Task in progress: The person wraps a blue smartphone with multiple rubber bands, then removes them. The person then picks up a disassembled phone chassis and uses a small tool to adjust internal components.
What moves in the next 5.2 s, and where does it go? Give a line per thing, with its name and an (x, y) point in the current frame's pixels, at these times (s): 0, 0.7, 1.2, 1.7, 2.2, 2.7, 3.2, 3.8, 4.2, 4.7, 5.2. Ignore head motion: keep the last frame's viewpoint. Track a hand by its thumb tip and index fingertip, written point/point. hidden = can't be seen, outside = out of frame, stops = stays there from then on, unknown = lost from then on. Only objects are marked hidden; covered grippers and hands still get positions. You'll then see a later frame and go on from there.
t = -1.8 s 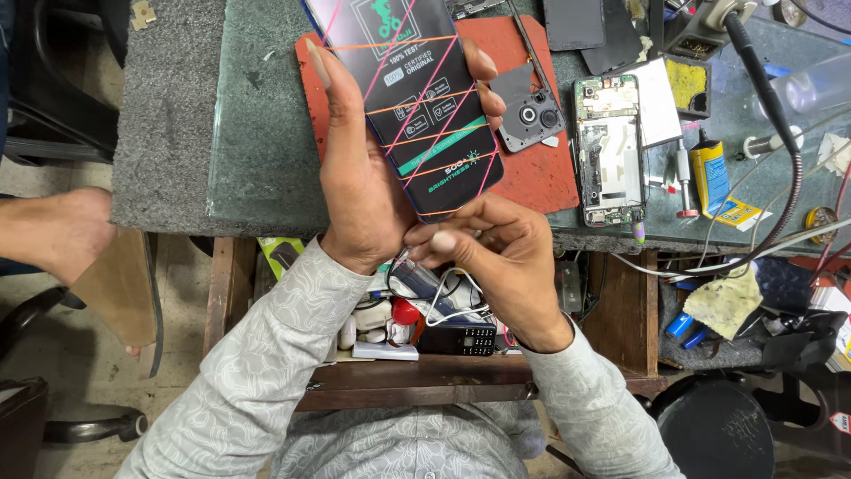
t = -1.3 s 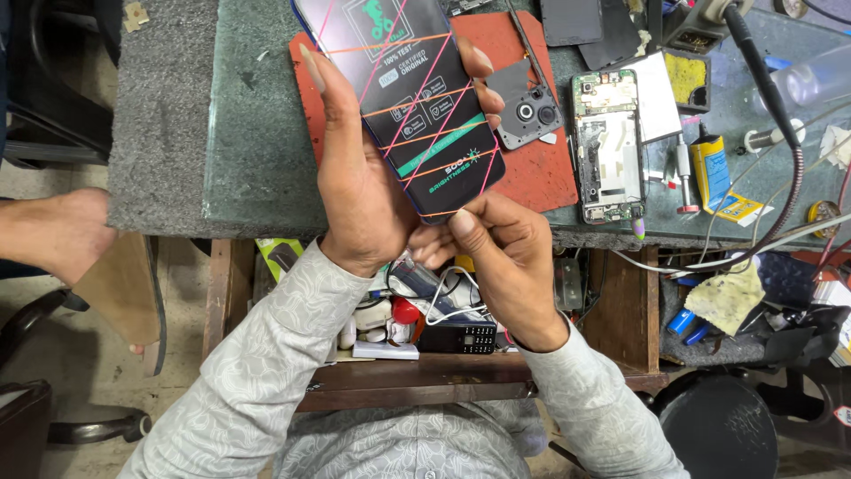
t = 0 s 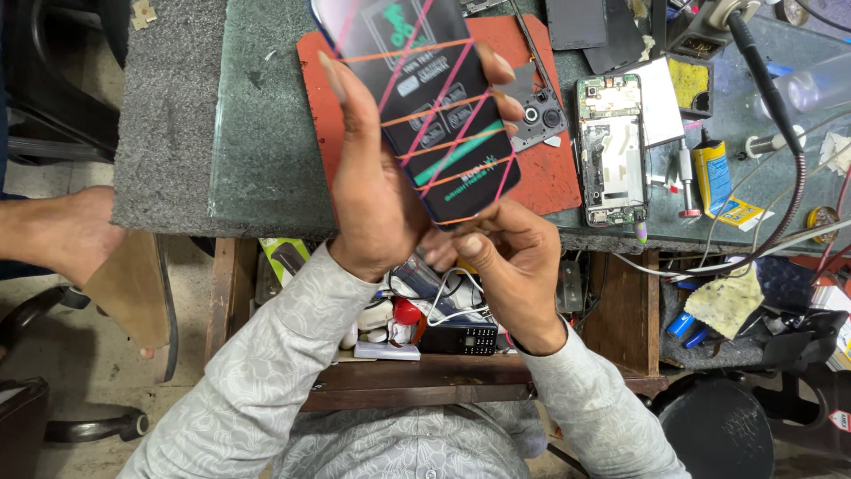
blue smartphone wrapped in rubber bands: (420, 87) (437, 96) (436, 95) (405, 78) (416, 83) (431, 100) (415, 92) (418, 94) (429, 101) stops
left hand: (315, 83)/(474, 94) (335, 103)/(484, 93) (327, 89)/(487, 96) (304, 56)/(459, 86) (311, 53)/(467, 89) (328, 81)/(480, 91) (322, 79)/(470, 104) (318, 75)/(469, 103) (323, 75)/(481, 108) (334, 93)/(487, 107) (340, 105)/(498, 125)
right hand: (470, 231)/(453, 228) (461, 228)/(453, 228) (457, 234)/(455, 234) (473, 217)/(467, 211) (513, 194)/(479, 208) (473, 208)/(479, 202) (476, 210)/(470, 202) (458, 233)/(452, 209) (469, 224)/(458, 213) (448, 237)/(450, 228) (443, 249)/(445, 231)

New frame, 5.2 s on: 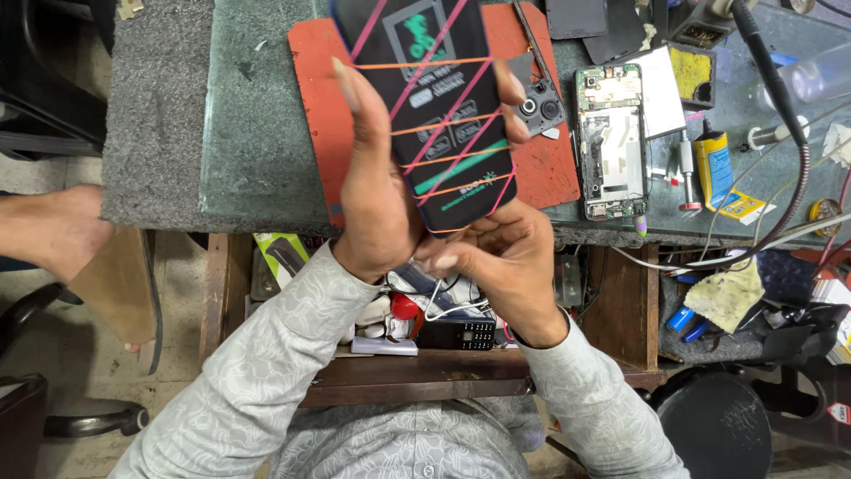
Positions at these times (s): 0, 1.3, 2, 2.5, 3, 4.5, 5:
blue smartphone wrapped in rubber bands: (428, 93) (437, 111) (443, 133) (438, 138) (443, 137) (453, 145) (449, 148)
left hand: (327, 95)/(493, 116) (342, 53)/(480, 88) (338, 60)/(499, 58) (329, 58)/(488, 66) (343, 66)/(497, 65) (356, 49)/(493, 58) (350, 54)/(498, 65)
right hand: (438, 244)/(441, 226) (431, 254)/(429, 235) (423, 259)/(431, 211) (418, 260)/(427, 201) (418, 259)/(435, 200) unknown

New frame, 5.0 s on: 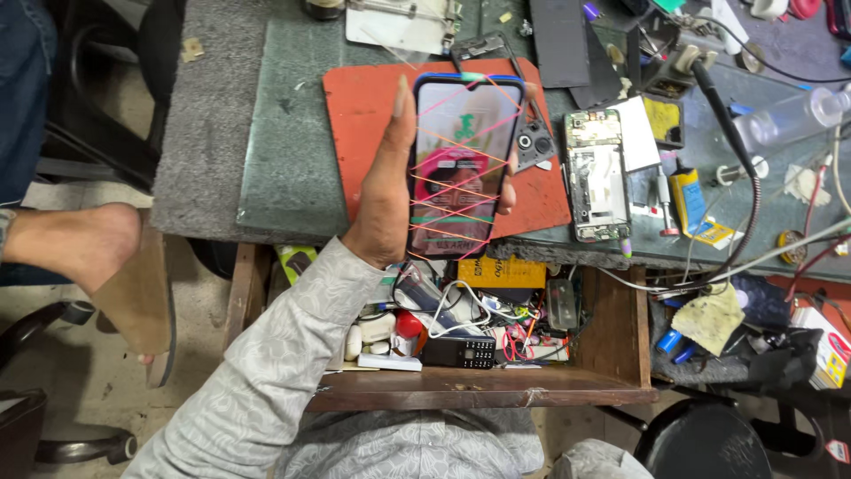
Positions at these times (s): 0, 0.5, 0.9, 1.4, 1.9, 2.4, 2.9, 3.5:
blue smartphone wrapped in rubber bands: (461, 168) (457, 167) (457, 165) (464, 167) (471, 181) (482, 190) (494, 194) (468, 163)
left hand: (390, 93)/(501, 105) (385, 93)/(504, 114) (388, 89)/(512, 101) (393, 92)/(510, 97) (415, 123)/(475, 125) (442, 154)/(504, 162) (462, 182)/(541, 149) (401, 95)/(496, 107)

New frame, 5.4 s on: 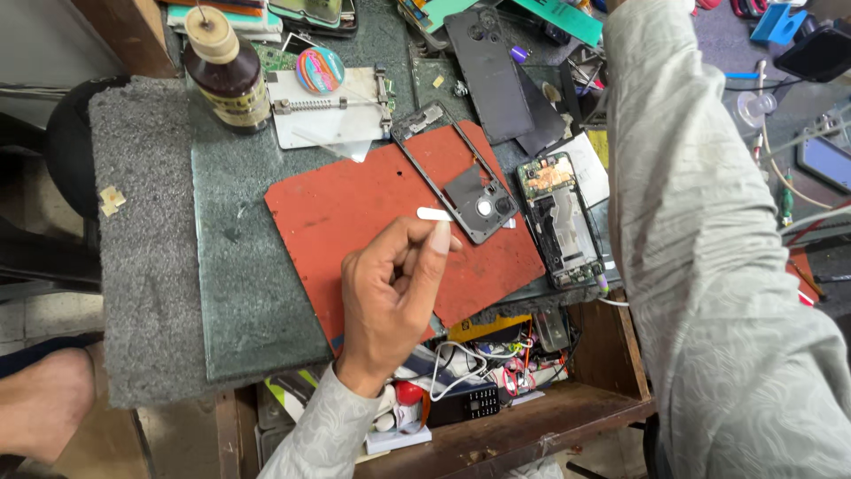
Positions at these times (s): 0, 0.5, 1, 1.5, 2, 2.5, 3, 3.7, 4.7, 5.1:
black phone frame with camera cover: (453, 170) (453, 170) (453, 170) (453, 170) (443, 163) (428, 102) (409, 110) stops
disassembled phone chassis: (560, 220) (560, 220) (560, 220) (560, 220) (560, 220) (560, 220) (566, 217) (576, 218) (485, 234) (498, 229)
flat metal pry tool: (463, 217) (463, 217) (463, 217) (463, 217) (463, 217) (463, 217) (463, 218) (444, 185) (434, 181) (434, 181)
left hand: (444, 236)/(451, 254) (501, 318)/(504, 334) unknown

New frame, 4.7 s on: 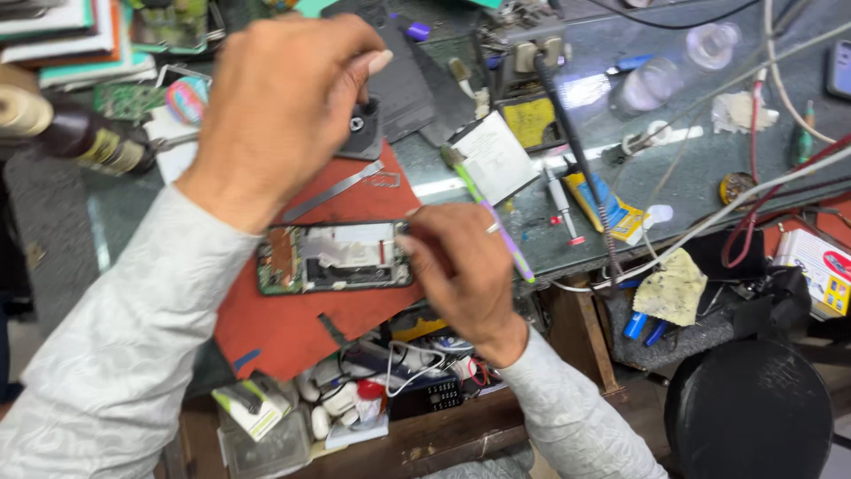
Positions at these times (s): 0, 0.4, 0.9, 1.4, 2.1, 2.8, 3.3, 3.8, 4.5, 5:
left hand: (371, 73)/(371, 57) (402, 77)/(396, 51) (297, 248)/(295, 201) (286, 264)/(285, 228) (298, 270)/(302, 229) (304, 277)/(322, 228) (311, 277)/(331, 228) (309, 277)/(327, 230) (314, 276)/(330, 229) (317, 270)/(339, 228)
right hand: (401, 236)/(416, 215) (429, 229)/(437, 242) (424, 215)/(425, 208) (407, 221)/(411, 207) (415, 218)/(411, 206) (407, 222)/(409, 207) (399, 221)/(395, 196) (374, 225)/(375, 185) (400, 207)/(396, 181) (394, 225)/(383, 188)

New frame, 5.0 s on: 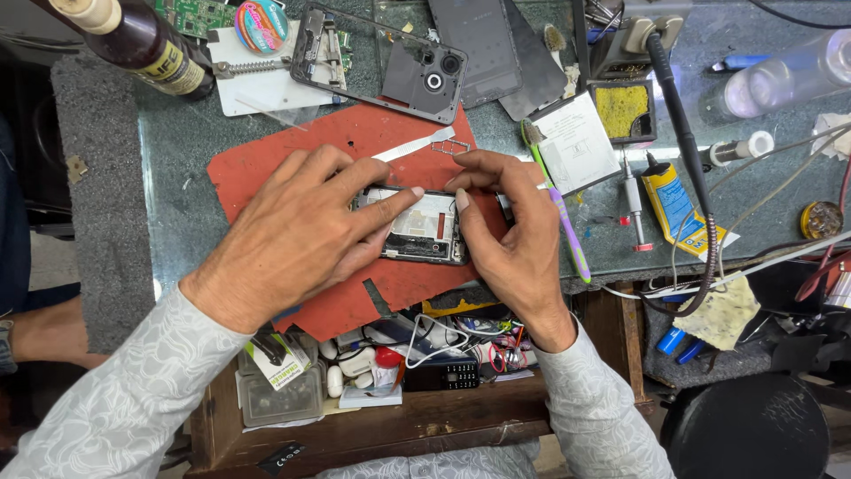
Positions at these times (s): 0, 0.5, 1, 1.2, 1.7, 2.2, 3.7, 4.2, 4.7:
left hand: (379, 236)/(411, 194) (386, 240)/(425, 195) (383, 242)/(425, 197) (384, 244)/(428, 197) (387, 240)/(433, 199) (405, 247)/(437, 201) (452, 274)/(469, 190) (443, 274)/(446, 196) (422, 274)/(407, 190)
right hand: (467, 200)/(465, 158) (481, 200)/(468, 158) (478, 199)/(472, 159) (479, 202)/(473, 154) (486, 199)/(483, 151) (569, 225)/(570, 207) outside/(830, 387) (834, 374)/(833, 372) (656, 342)/(645, 356)

